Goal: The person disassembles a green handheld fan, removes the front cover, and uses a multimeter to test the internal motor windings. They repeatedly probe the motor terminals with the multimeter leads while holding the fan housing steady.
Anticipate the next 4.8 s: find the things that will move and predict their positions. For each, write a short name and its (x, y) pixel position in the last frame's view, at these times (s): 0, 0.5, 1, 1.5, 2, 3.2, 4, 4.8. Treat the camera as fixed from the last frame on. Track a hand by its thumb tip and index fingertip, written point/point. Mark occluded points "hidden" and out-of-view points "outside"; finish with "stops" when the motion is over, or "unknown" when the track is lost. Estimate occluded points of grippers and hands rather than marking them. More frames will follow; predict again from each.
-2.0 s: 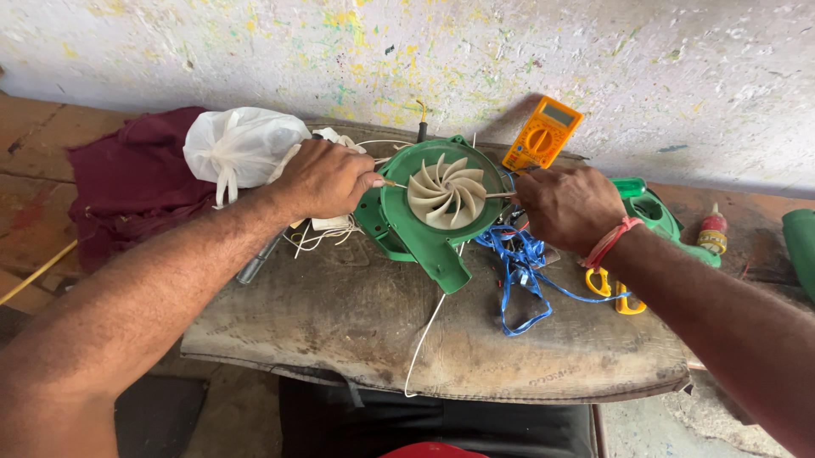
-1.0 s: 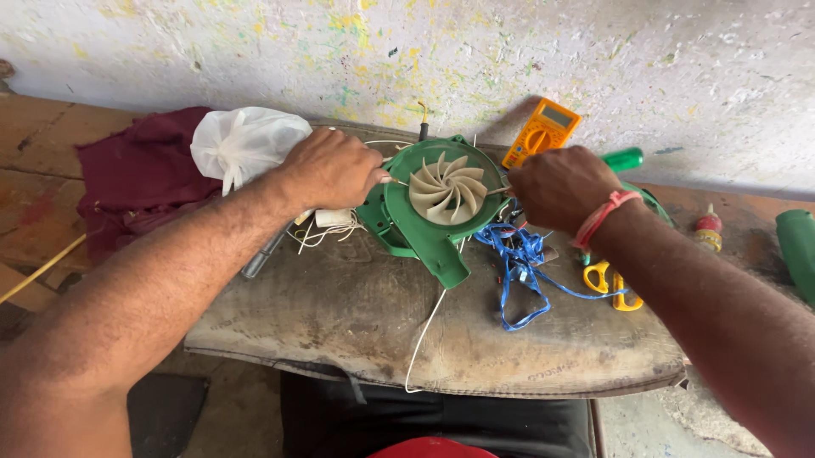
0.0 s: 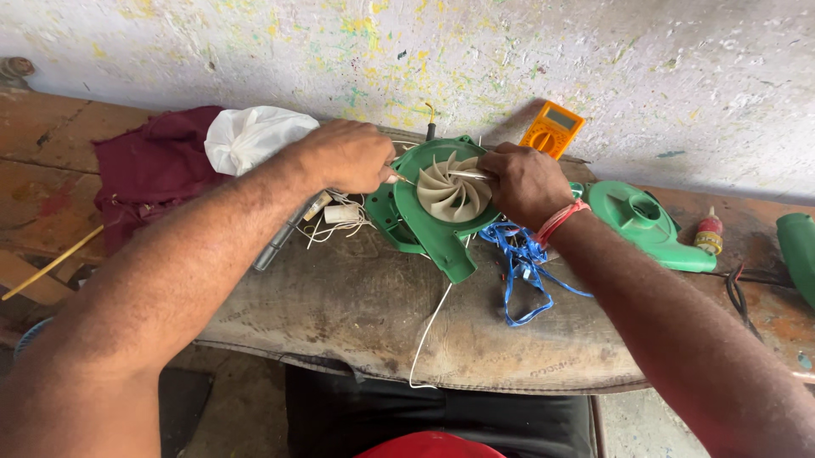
green-handled screwdriver: (479, 176) (481, 176) (479, 178) (523, 166) (513, 191) stops
small yellow tester screwdriver: (399, 177) (400, 179) (403, 178) (400, 175) (402, 176) (395, 177) (397, 177) (430, 179)
left hand: (392, 183)/(370, 177) (392, 180)/(373, 178) (396, 182)/(375, 179) (394, 182)/(374, 177) (395, 184)/(377, 178) (389, 181)/(369, 184) (391, 179)/(373, 180) (430, 218)/(443, 160)
right hand: (479, 177)/(481, 173) (483, 177)/(477, 167) (491, 176)/(488, 164) (564, 180)/(542, 170) (546, 196)/(541, 197) (527, 203)/(528, 206) (525, 202)/(530, 204) (539, 198)/(539, 203)

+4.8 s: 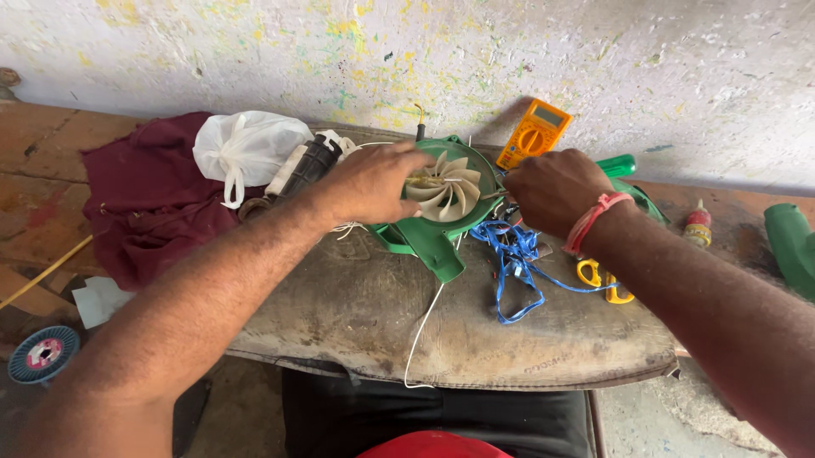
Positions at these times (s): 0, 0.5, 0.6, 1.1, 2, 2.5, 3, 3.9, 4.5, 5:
small yellow tester screwdriver: (420, 181) (405, 147) (392, 170) (387, 182) (388, 182) (389, 184) (387, 184) (385, 184) (414, 176) (398, 148)
left hand: (422, 220)/(433, 162) (396, 154)/(382, 159) (384, 167)/(369, 166) (385, 186)/(379, 178) (382, 183)/(361, 180) (381, 185)/(358, 187) (380, 186)/(359, 186) (379, 185)/(360, 184) (421, 217)/(441, 153) (421, 164)/(408, 155)
right hand: (529, 198)/(529, 202) (521, 192)/(524, 197) (522, 192)/(525, 196) (524, 192)/(526, 196) (520, 202)/(524, 197) (515, 199)/(520, 202) (510, 199)/(517, 201) (507, 197)/(513, 198) (526, 196)/(528, 196) (527, 194)/(527, 196)

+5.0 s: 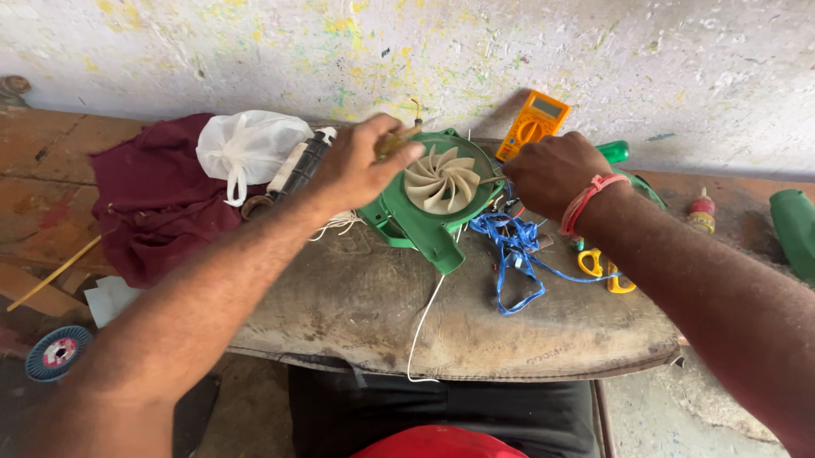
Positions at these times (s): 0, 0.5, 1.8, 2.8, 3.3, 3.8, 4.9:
small yellow tester screwdriver: (395, 139) (388, 177) (387, 174) (387, 174) (385, 161) (423, 180) (384, 172)
left hand: (418, 154)/(405, 145) (376, 175)/(363, 173) (381, 177)/(362, 175) (378, 177)/(360, 178) (369, 158)/(352, 151) (434, 218)/(417, 178) (379, 181)/(380, 170)

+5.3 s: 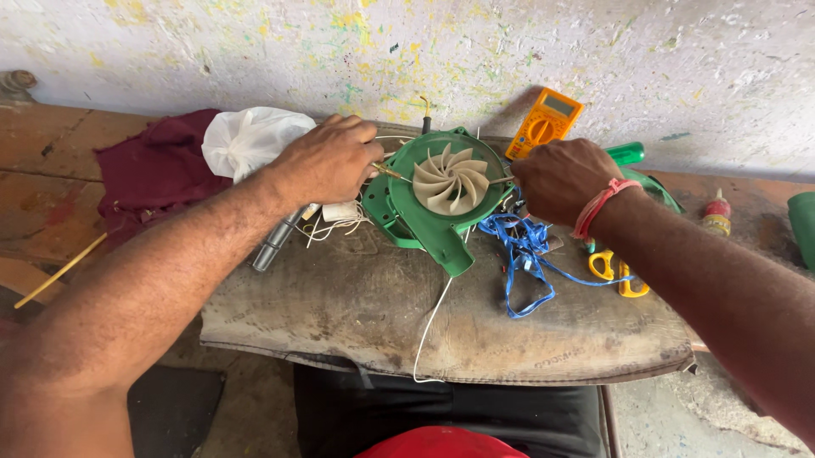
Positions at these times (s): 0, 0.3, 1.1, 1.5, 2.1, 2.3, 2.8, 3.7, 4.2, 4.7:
small yellow tester screwdriver: (386, 170) (387, 174) (388, 177) (386, 178) (387, 178) (387, 178) (381, 156) (389, 150) (388, 174) (390, 171)
left hand: (378, 173)/(373, 165) (380, 167)/(358, 175) (378, 174)/(361, 179) (376, 176)/(359, 181) (376, 175)/(359, 185) (378, 175)/(361, 185) (376, 164)/(357, 158) (398, 157)/(386, 148) (376, 179)/(373, 170) (380, 177)/(370, 172)
right hand: (533, 184)/(535, 186) (529, 187)/(530, 183) (523, 189)/(520, 190) (512, 187)/(518, 191) (512, 187)/(518, 189) (511, 187)/(515, 188) (525, 186)/(525, 186) (530, 179)/(527, 179) (529, 182)/(528, 180) (530, 190)/(534, 191)

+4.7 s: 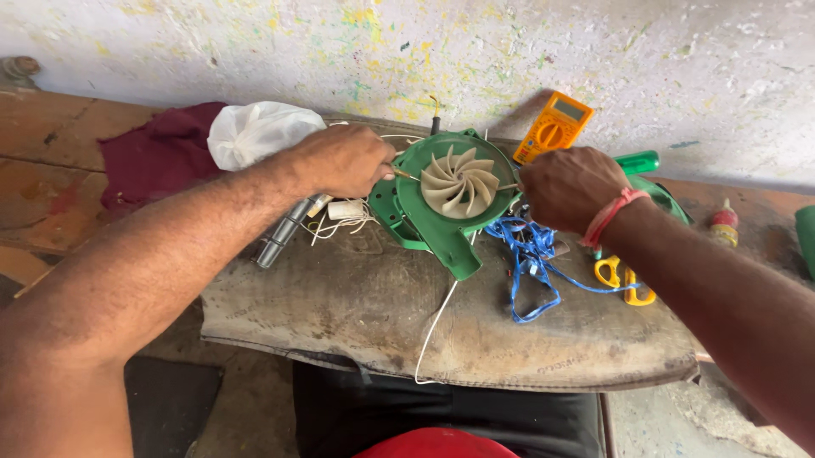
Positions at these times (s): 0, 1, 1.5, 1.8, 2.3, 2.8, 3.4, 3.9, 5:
green-handled screwdriver: (513, 186) (510, 189) (509, 189) (509, 190) (518, 185) (513, 180) (528, 178) (523, 178) (516, 185)
small yellow tester screwdriver: (399, 172) (394, 173) (393, 174) (396, 174) (439, 177) (451, 183) (383, 166) (400, 173) (397, 173)
left hand: (388, 177)/(378, 172) (384, 176)/(369, 174) (384, 176)/(368, 175) (387, 177)/(373, 175) (438, 212)/(447, 148) (478, 211)/(462, 171) (363, 177)/(367, 172) (386, 176)/(379, 172) (388, 177)/(371, 170)
right hand: (539, 194)/(543, 195) (517, 187)/(525, 179) (518, 191)/(531, 181) (517, 191)/(528, 184) (545, 195)/(534, 182) (540, 183)/(533, 181) (558, 181)/(545, 171) (546, 179)/(549, 178) (527, 188)/(539, 189)

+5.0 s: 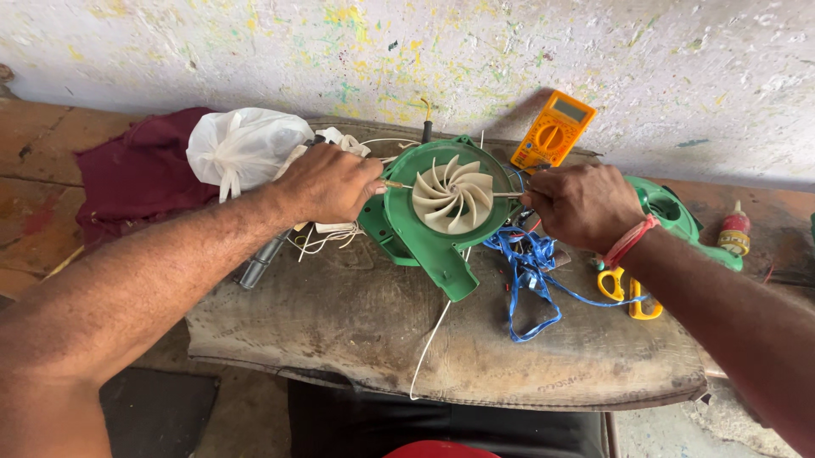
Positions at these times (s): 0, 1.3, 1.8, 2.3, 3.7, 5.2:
green-handled screwdriver: (514, 195) (518, 196) (518, 194) (516, 190) (513, 193) (516, 211)
small yellow tester screwdriver: (390, 183) (392, 183) (376, 155) (445, 200) (390, 186) (392, 194)
left hand: (381, 187)/(363, 180) (380, 185)/(361, 182) (370, 172)/(360, 157) (459, 225)/(455, 149) (382, 187)/(376, 183) (386, 192)/(369, 190)
right hand: (525, 198)/(538, 199) (527, 201)/(543, 202) (540, 201)/(542, 197) (548, 189)/(546, 190) (546, 190)/(551, 194) (528, 216)/(539, 218)

